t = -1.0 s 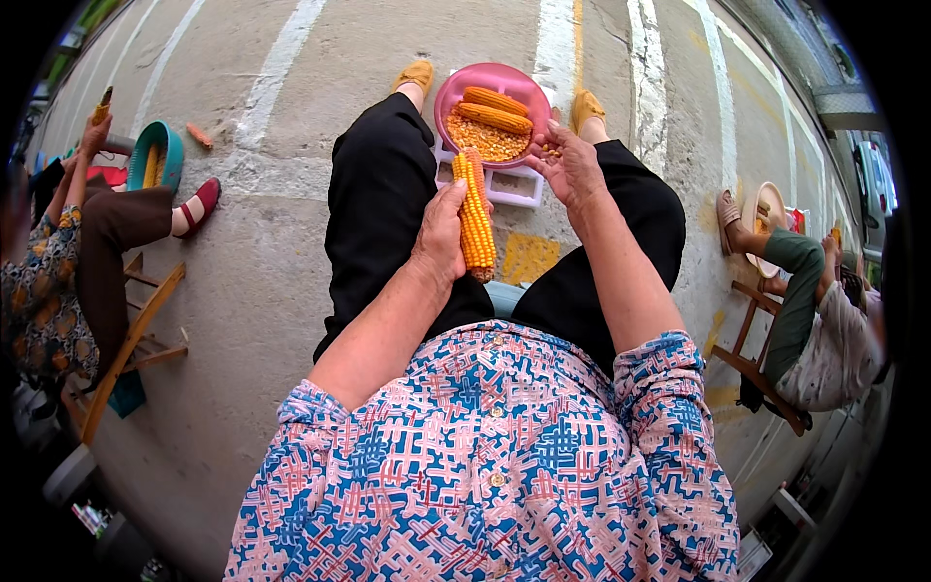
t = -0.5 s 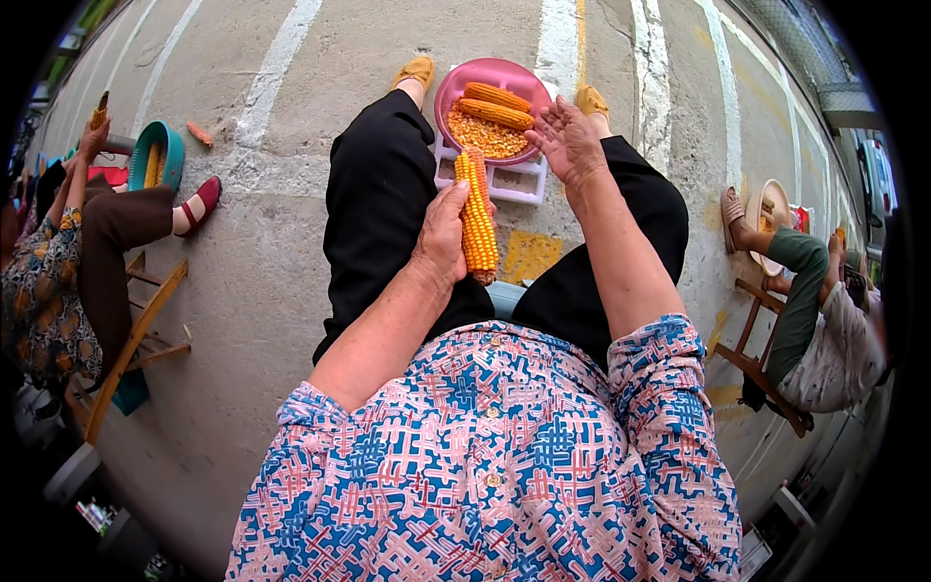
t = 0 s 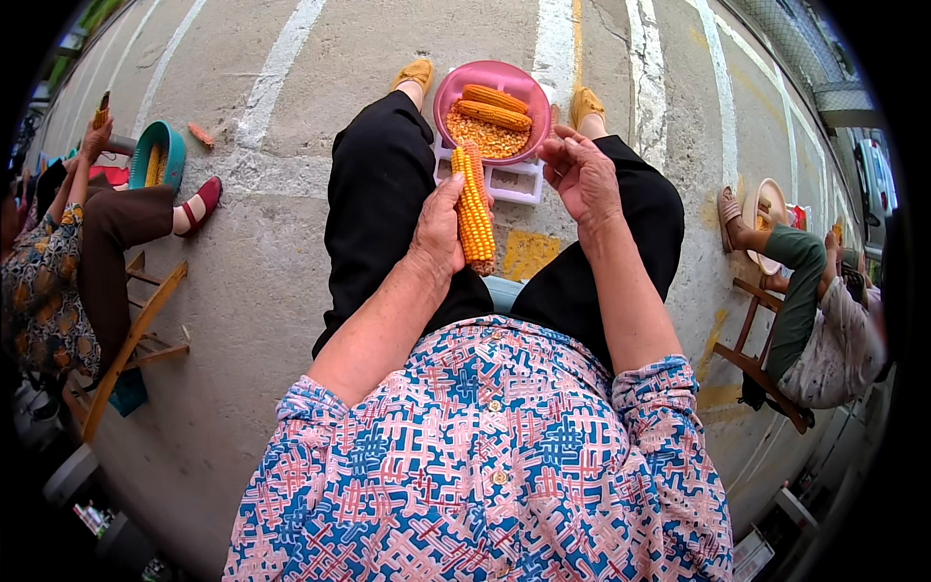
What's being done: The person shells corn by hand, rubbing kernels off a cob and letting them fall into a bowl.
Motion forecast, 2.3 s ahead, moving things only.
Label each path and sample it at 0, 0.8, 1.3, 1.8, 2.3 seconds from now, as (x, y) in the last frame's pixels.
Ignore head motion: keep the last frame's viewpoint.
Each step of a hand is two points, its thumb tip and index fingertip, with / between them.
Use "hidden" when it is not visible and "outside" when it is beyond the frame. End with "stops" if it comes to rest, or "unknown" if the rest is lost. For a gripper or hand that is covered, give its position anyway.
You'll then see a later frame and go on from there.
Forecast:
right hand: (567, 141)/(557, 132) (491, 252)/(494, 247) (492, 252)/(491, 249) (502, 240)/(499, 245) (502, 240)/(497, 241)

